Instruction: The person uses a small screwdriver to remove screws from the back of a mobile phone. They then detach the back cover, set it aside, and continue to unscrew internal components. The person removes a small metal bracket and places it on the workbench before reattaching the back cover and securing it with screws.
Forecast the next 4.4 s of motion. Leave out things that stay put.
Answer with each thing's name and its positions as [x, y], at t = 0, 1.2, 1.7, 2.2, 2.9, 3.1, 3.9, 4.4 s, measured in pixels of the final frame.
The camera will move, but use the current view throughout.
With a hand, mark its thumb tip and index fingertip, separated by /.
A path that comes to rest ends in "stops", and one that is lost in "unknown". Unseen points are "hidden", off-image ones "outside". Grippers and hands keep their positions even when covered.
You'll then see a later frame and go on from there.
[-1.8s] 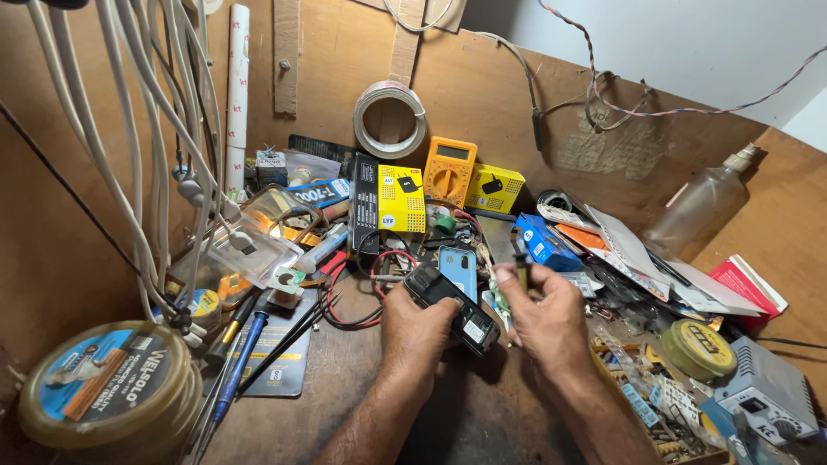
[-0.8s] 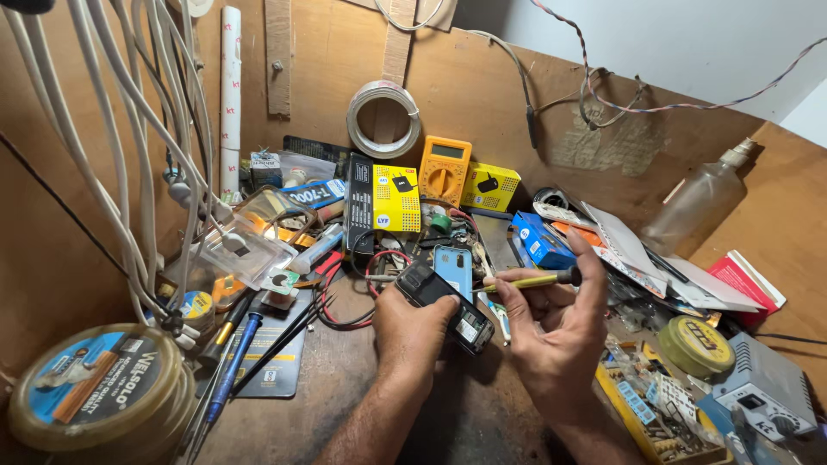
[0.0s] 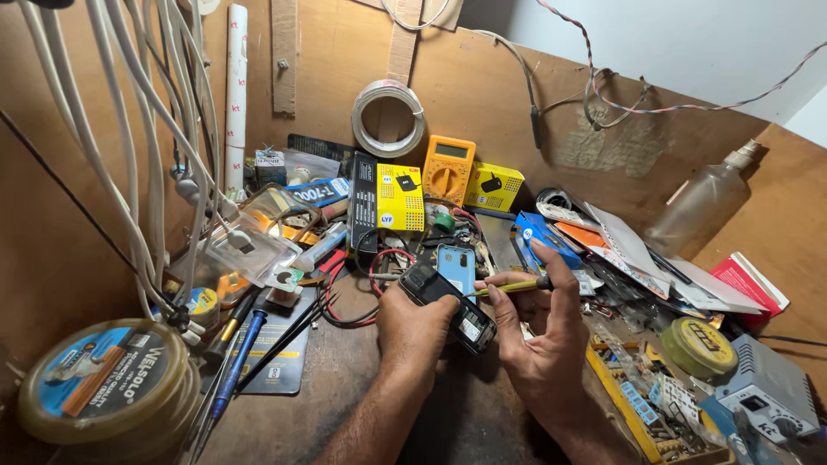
small yellow screwdriver with black cap: [512, 287] [510, 284] [509, 272] [504, 266] [494, 273] stops
right hand: [494, 293]/[536, 244] [493, 290]/[532, 245] [495, 275]/[516, 251] [494, 271]/[511, 263] [489, 280]/[511, 273] [488, 284]/[511, 271] [483, 285]/[503, 270] [485, 286]/[499, 270]

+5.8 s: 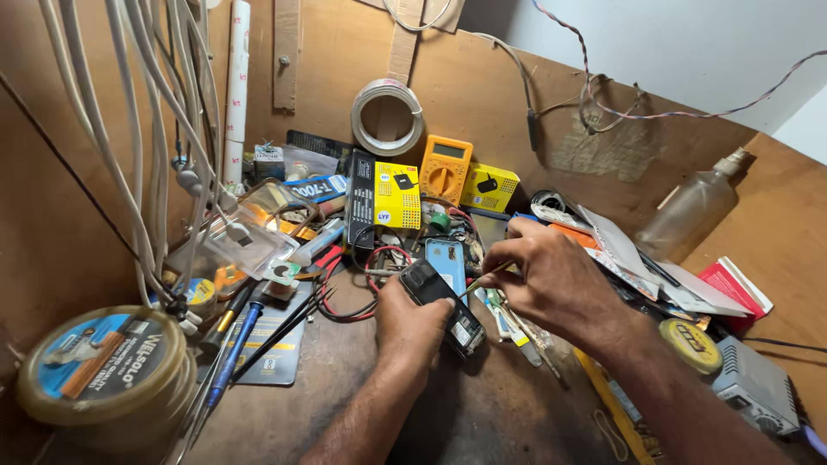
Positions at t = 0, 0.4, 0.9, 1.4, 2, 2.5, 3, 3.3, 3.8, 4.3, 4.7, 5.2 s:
small yellow screwdriver with black cap: [496, 270] [492, 270] [501, 272] [595, 256] [589, 294] [578, 297] [580, 294] [584, 272] [498, 280] [494, 286] [492, 287] [506, 279]
black mobile phone with open back: [443, 306] [438, 306] [436, 307] [450, 289] [451, 304] [457, 307] [466, 297] [479, 301] [465, 315] stops
left hand: [449, 301]/[427, 281] [446, 301]/[431, 283] [445, 302]/[425, 286] [455, 283]/[447, 264] [469, 284]/[455, 270] [466, 302]/[440, 259] [475, 312]/[470, 260] [472, 312]/[464, 280] [458, 307]/[461, 293] [453, 310]/[453, 296] stops
right hand: [481, 286]/[486, 273] [476, 287]/[482, 272] [485, 282]/[493, 272] [593, 233]/[591, 243] [566, 305]/[578, 295] [552, 309]/[569, 299] [563, 298]/[572, 306] [565, 274]/[573, 288] [478, 285]/[484, 285] [472, 293]/[478, 291] [470, 295]/[475, 292] [481, 281]/[481, 287]

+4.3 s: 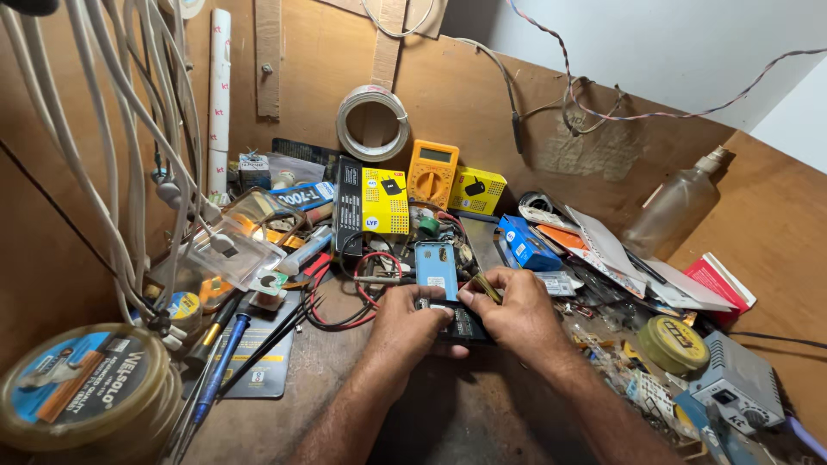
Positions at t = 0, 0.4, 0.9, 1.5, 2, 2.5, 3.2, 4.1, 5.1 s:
small yellow screwdriver with black cap: [487, 287] [486, 289] [498, 280] [521, 251] [495, 256] [479, 271] [479, 272] [525, 267] [494, 269]
black mobile phone with open back: [457, 320] [457, 322] [462, 321] [453, 306] [442, 305] [438, 306] [439, 306] [442, 302] [445, 333]
light blue phone back cover: [435, 270] [435, 270] [435, 270] [435, 270] [435, 270] [435, 270] [435, 270] [451, 269] [447, 288]
left hand: [446, 312]/[447, 298] [446, 312]/[444, 297] [446, 311]/[447, 297] [438, 294]/[441, 289] [432, 293]/[435, 289] [430, 292]/[434, 289] [430, 294]/[432, 288] [420, 286]/[417, 270] [437, 268]/[435, 268]
right hand: [465, 295]/[471, 293] [464, 297]/[469, 294] [474, 283]/[474, 288] [514, 244]/[505, 235] [485, 257]/[527, 211] [471, 274]/[506, 224] [471, 276]/[504, 226] [522, 262]/[563, 229] [496, 266]/[532, 234]

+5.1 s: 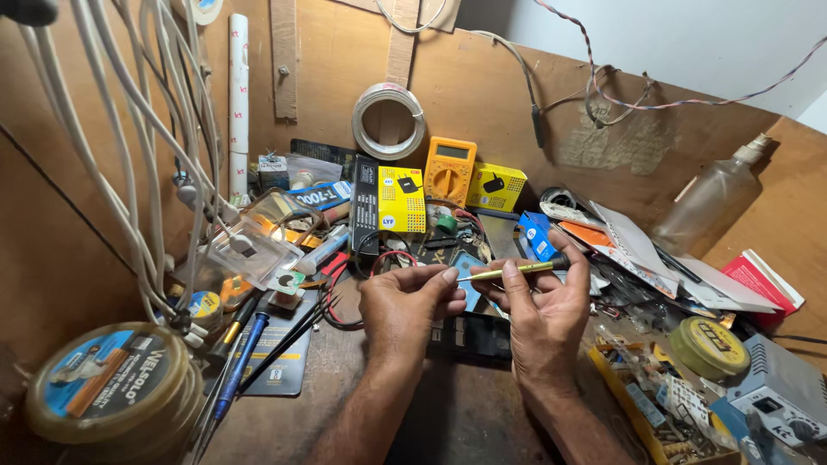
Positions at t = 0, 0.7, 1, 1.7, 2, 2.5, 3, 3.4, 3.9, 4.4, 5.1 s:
small yellow screwdriver with black cap: [509, 270] [518, 270] [505, 260] [480, 261] [478, 262] [483, 264] [482, 265] [483, 265] [485, 268] stops
left hand: [451, 269]/[449, 269] [437, 265]/[428, 249] [424, 264]/[418, 247] [419, 267]/[405, 256] stops
right hand: [511, 267]/[548, 233] [516, 266]/[556, 232] [504, 258]/[545, 214] [477, 262]/[518, 214] [477, 263]/[515, 215] [477, 266]/[512, 226] [477, 265]/[512, 226] [477, 265]/[512, 226] [469, 269]/[508, 240] [477, 270]/[507, 240] [479, 273]/[511, 247]

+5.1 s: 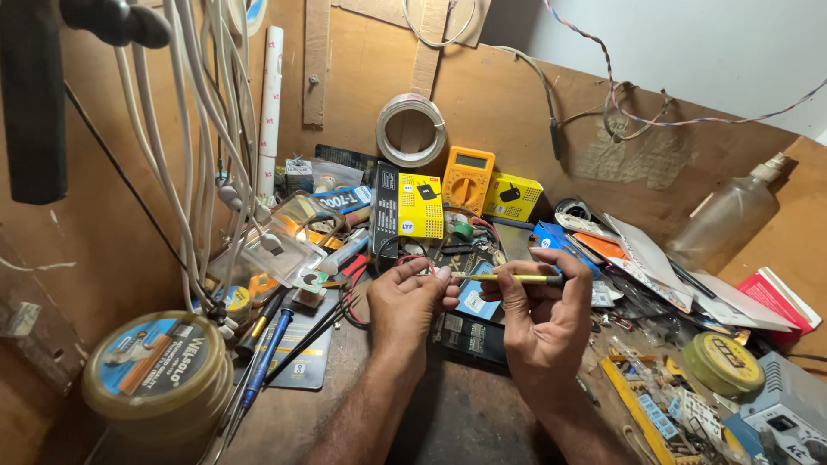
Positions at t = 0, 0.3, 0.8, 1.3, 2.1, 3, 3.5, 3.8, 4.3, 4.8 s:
small yellow screwdriver with black cap: [509, 278] [508, 279] [508, 280] [507, 279] [507, 280] [520, 279] [558, 285] [568, 282] [544, 288] [522, 297]
black mobile phone with open back: [478, 340] [478, 340] [478, 340] [478, 340] [478, 340] [478, 340] [492, 343] [491, 336] [474, 323] [471, 326]
left hand: [445, 269]/[429, 261] [445, 269]/[429, 262] [444, 269]/[429, 264] [447, 271]/[431, 262] [447, 272]/[430, 260] [436, 266]/[430, 261] [469, 331]/[442, 297] [473, 325]/[456, 310] [457, 306]/[457, 305] [453, 311]/[456, 306]
right hand: [501, 278]/[534, 254] [498, 279]/[532, 255] [496, 281]/[529, 258] [498, 280]/[530, 257] [500, 281]/[529, 257] [515, 275]/[545, 257] [556, 278]/[584, 261] [567, 277]/[596, 261] [540, 284]/[567, 264] [515, 293]/[536, 269]

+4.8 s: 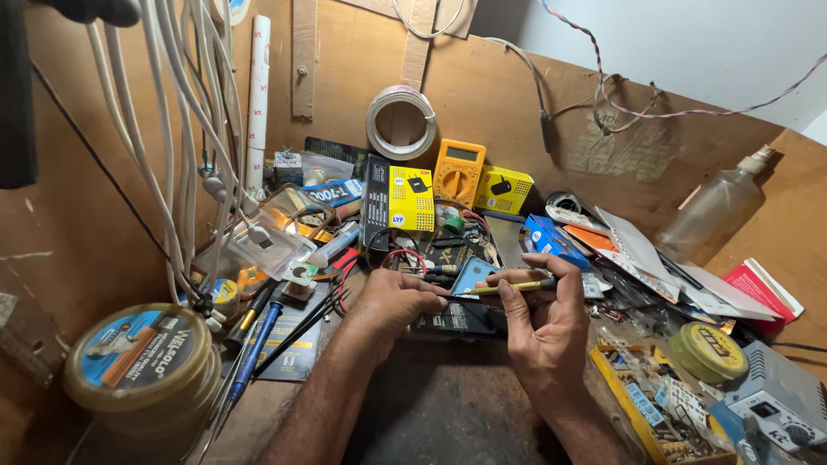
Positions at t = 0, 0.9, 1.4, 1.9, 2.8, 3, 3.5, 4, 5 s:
small yellow screwdriver with black cap: [510, 288] [501, 292] [503, 291] [501, 290] [493, 280] [493, 279] [488, 277] [483, 272] [487, 268]
right hand: [504, 284]/[525, 260] [497, 292]/[517, 265] [499, 288]/[523, 260] [495, 289]/[517, 262] [476, 276]/[497, 250] [477, 276]/[495, 249] [477, 279]/[491, 247] [470, 275]/[481, 241] [465, 270]/[487, 239]

